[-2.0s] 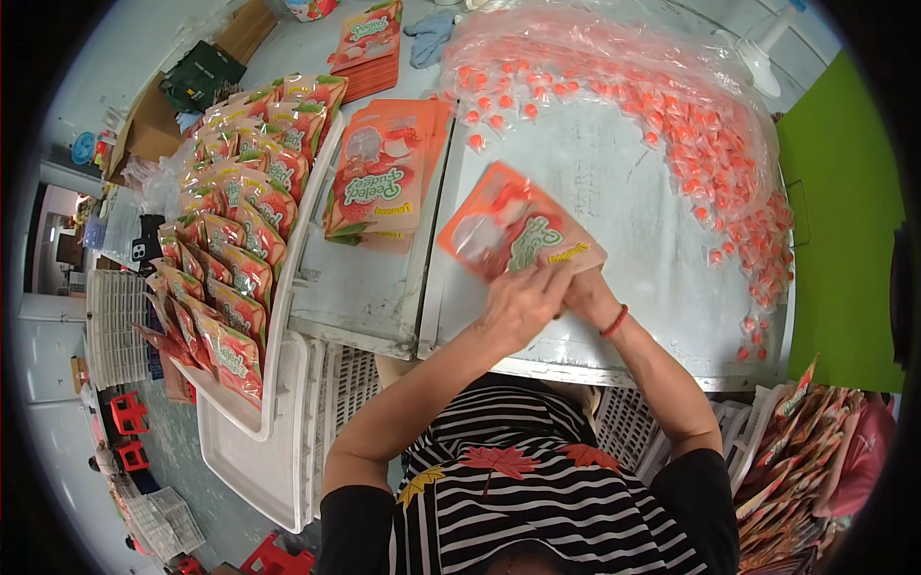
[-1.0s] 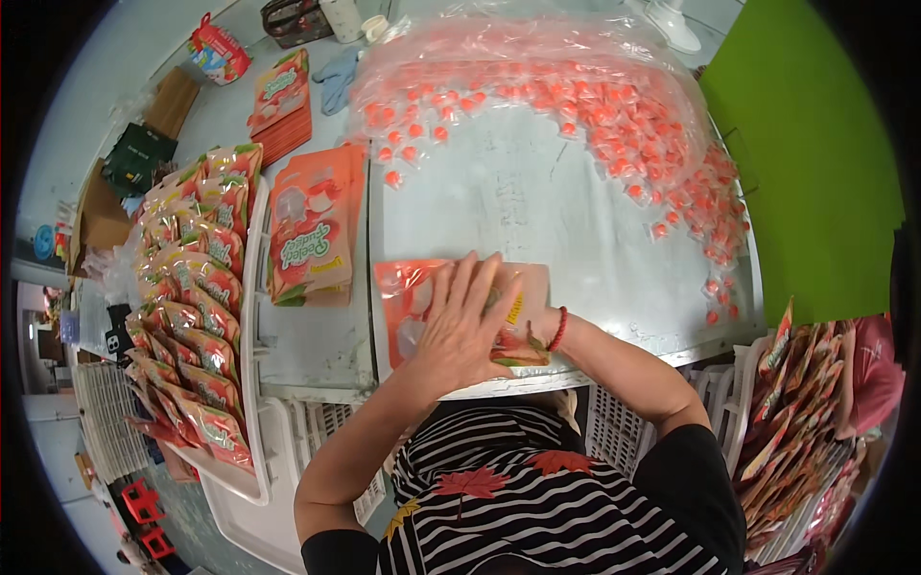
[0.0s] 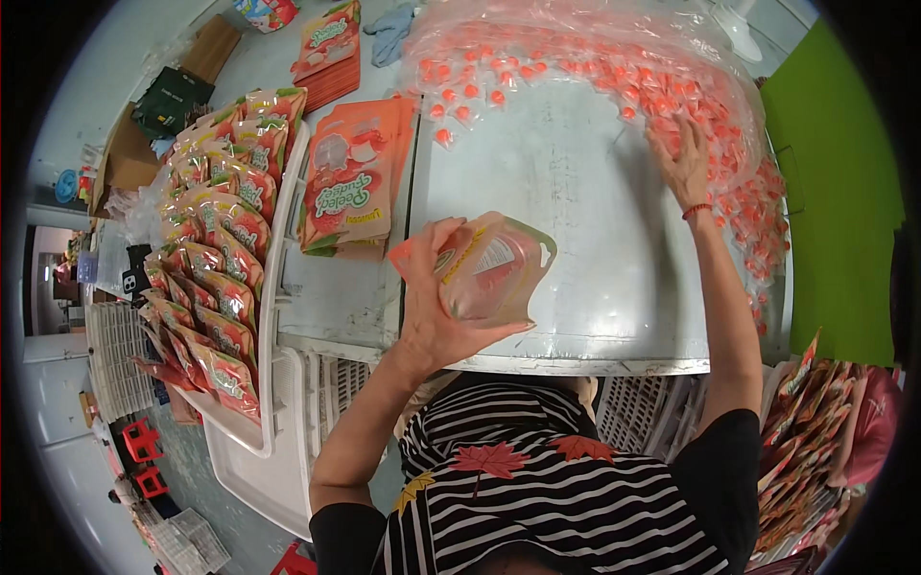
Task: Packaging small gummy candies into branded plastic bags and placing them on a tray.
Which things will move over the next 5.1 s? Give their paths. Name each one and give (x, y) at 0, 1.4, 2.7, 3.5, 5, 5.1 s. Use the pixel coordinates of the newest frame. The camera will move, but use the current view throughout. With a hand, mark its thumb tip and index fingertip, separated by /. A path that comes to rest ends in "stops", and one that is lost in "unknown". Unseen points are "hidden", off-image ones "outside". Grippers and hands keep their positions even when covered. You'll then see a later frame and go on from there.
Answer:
orange branded candy pouch: (478, 270) (379, 309) (369, 303) stops
bunch of wrapped red gummy candies: hidden (528, 201) (504, 213) (479, 246) stops
left hand: (520, 325)/(453, 219) (423, 340)/(339, 286) (416, 332)/(322, 280) (411, 330)/(323, 276) stops
right hand: (649, 133)/(671, 111) (615, 204)/(619, 184) (482, 212)/(499, 173) (675, 210)/(670, 198) (625, 150)/(633, 136) (639, 150)/(642, 137)

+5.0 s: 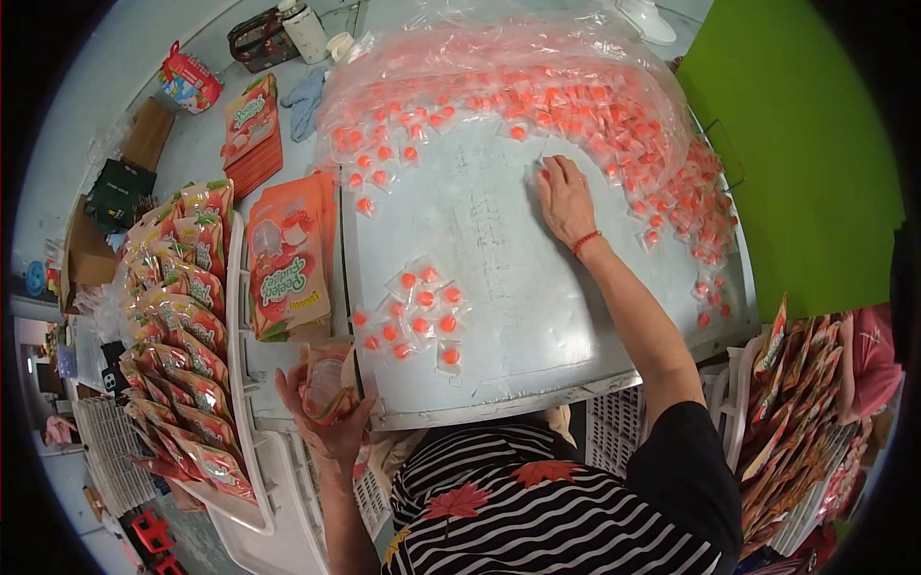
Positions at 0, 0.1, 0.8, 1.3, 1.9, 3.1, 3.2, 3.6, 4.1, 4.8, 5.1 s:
orange branded candy pouch: (328, 382) (327, 383) (328, 382) (327, 385) (326, 382) (362, 350) (360, 350) (370, 354) (369, 352) (366, 359) (345, 345)
left hand: (370, 404)/(277, 370) (370, 404)/(277, 368) (369, 405)/(279, 370) (367, 407)/(277, 372) (368, 406)/(278, 370) (424, 351)/(340, 309) (421, 350)/(340, 306) (446, 356)/(381, 304) (442, 346)/(359, 308) (433, 337)/(355, 311) (429, 338)/(331, 308)
right hand: (549, 176)/(556, 160) (562, 174)/(563, 159) (624, 181)/(621, 168) (585, 168)/(579, 152) (596, 202)/(595, 192) (448, 255)/(454, 251) (443, 270)/(452, 266) (426, 327)/(425, 321) (373, 274)/(384, 270) (403, 311)/(409, 314) (356, 338)/(362, 329)

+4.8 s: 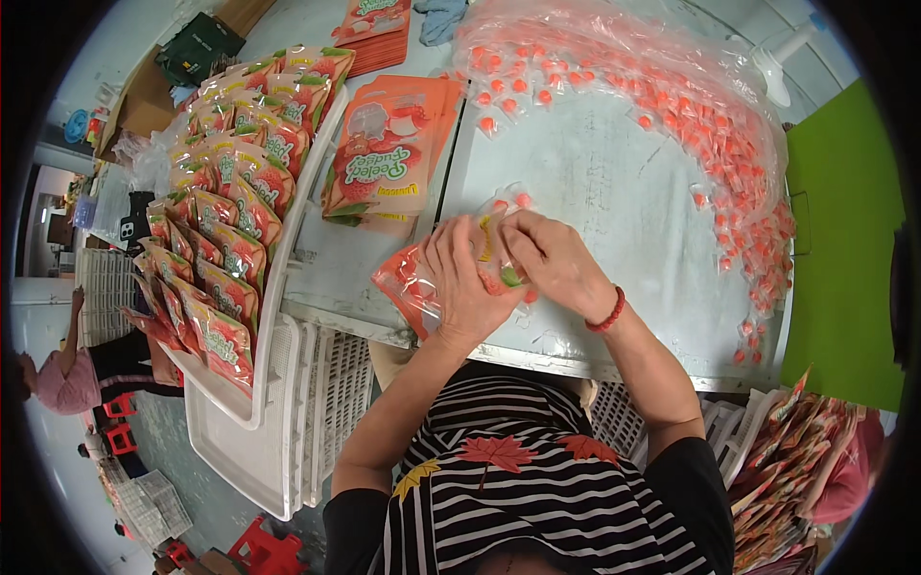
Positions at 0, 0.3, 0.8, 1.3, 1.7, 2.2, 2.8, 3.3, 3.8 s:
orange branded candy pouch: (449, 269) (452, 241) (367, 259) (418, 252) (421, 249) (420, 260) (349, 264) (350, 283) (342, 284)
bunch of wrapped red gummy candies: (512, 216) (506, 227) (497, 242) (535, 224) (497, 209) hidden hidden hidden hidden
left hand: (519, 271)/(463, 214) (526, 268)/(446, 200) (443, 288)/(308, 246) (482, 268)/(405, 214) (494, 258)/(419, 204) (497, 257)/(438, 203) (420, 278)/(284, 261) (405, 299)/(286, 278) (405, 302)/(277, 275)
right hand: (516, 231)/(516, 238) (488, 233)/(486, 229) (457, 284)/(463, 236) (507, 207)/(512, 213) (510, 167)/(504, 164) (484, 217)/(484, 203) (549, 258)/(566, 209) (450, 226)/(462, 181) (505, 248)/(514, 196)

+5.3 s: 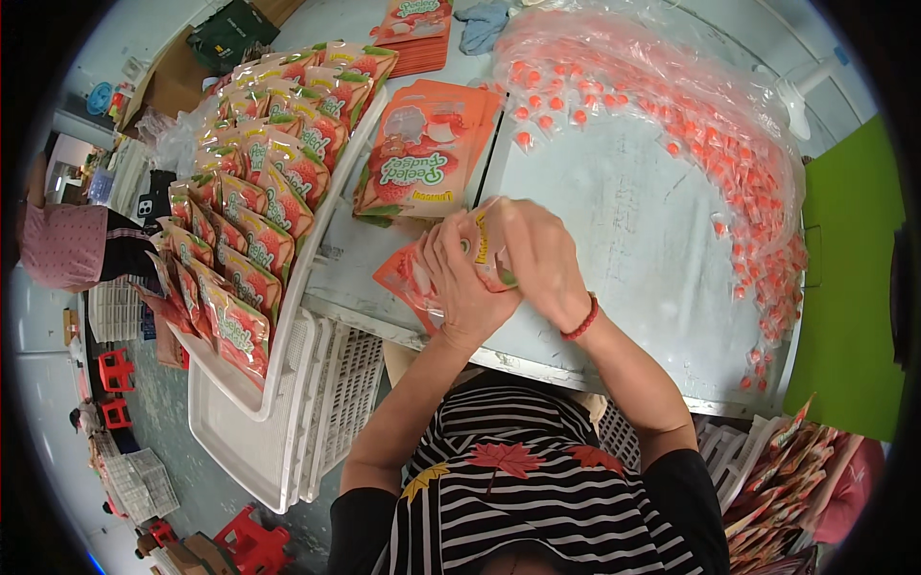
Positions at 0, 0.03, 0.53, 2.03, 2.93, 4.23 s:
orange branded candy pouch: (449, 262) (449, 262) (504, 267) (511, 284) (502, 318) (412, 267)
left hand: (530, 267)/(460, 214) (529, 264)/(459, 214) (477, 249)/(398, 186) (461, 265)/(467, 247) (463, 288)/(469, 287) (345, 310)/(284, 260)
right hand: (510, 201)/(509, 217) (499, 212)/(503, 224) (513, 275)/(523, 253) (527, 278)/(546, 261) (489, 320)/(517, 297) (408, 327)/(416, 309)

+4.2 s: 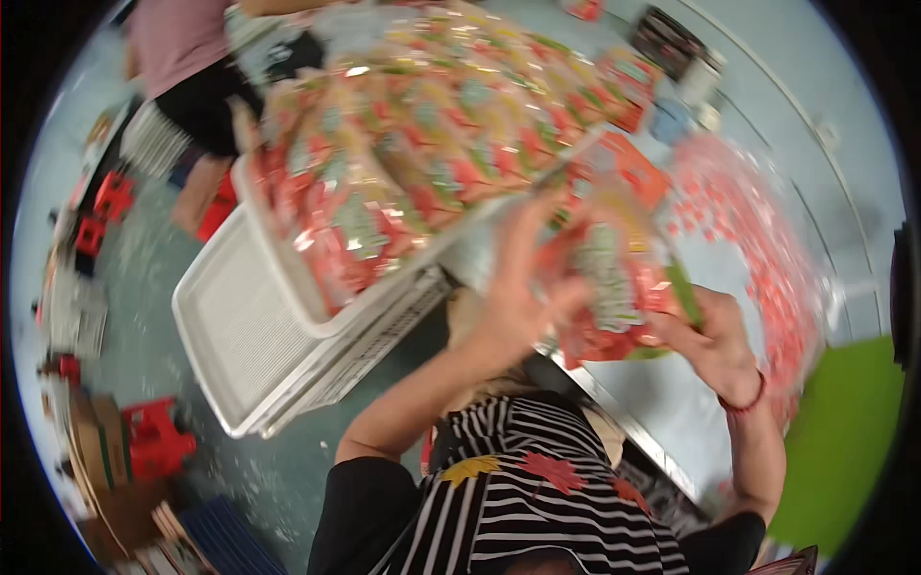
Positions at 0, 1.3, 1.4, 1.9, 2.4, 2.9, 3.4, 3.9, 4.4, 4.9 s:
orange branded candy pouch: (616, 280) (247, 143) (252, 138) (232, 147) (257, 135) (283, 119) (282, 131) stops
orange branded candy pouch: (619, 172) (619, 172) (619, 172) (619, 172) (619, 172) (619, 172) (619, 172) (619, 172) (619, 172) (608, 199)
left hand: (585, 283)/(553, 206) (265, 173)/(241, 155) (267, 159)/(255, 147) (241, 139)/(263, 147) (253, 135)/(255, 148) (287, 116)/(263, 125) (277, 148)/(266, 150) (318, 61)/(292, 55) (572, 228)/(597, 216) (576, 231)/(572, 226)
right hand: (643, 325)/(639, 315) (596, 288)/(586, 282) (562, 290)/(555, 282) (502, 215)/(506, 219) (498, 212)/(495, 215) (502, 213)/(494, 217) (505, 232)/(500, 233) (561, 318)/(554, 308) (578, 339)/(569, 328) (578, 337)/(569, 328)

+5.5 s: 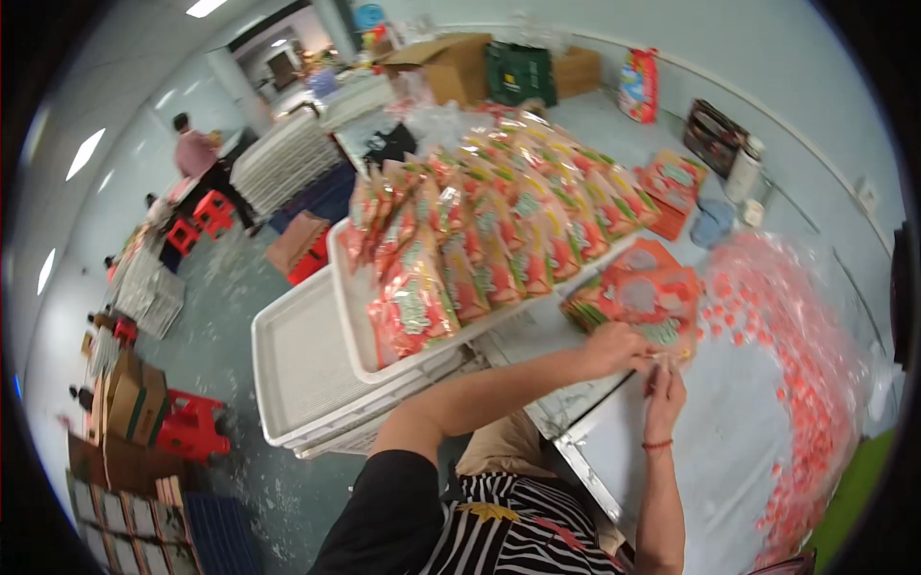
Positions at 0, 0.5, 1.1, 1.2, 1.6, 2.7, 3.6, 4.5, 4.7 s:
orange branded candy pouch: (656, 313) (670, 341) (672, 356) (670, 370) (660, 408) (619, 418) (601, 411) (562, 409) (562, 407)
left hand: (641, 363)/(636, 347) (658, 368)/(676, 342) (672, 408)/(687, 383) (680, 428)/(702, 403) (646, 484)/(707, 436) (627, 442)/(660, 391) (610, 432)/(627, 374) (576, 423)/(582, 364) (577, 424)/(581, 363)
right hand: (665, 365)/(653, 369) (681, 376)/(681, 382) (698, 397)/(684, 383) (702, 407)/(689, 390) (682, 416)/(675, 387) (806, 388)/(814, 391) (776, 425)/(785, 402) (768, 434)/(759, 421) (753, 455)/(745, 439)

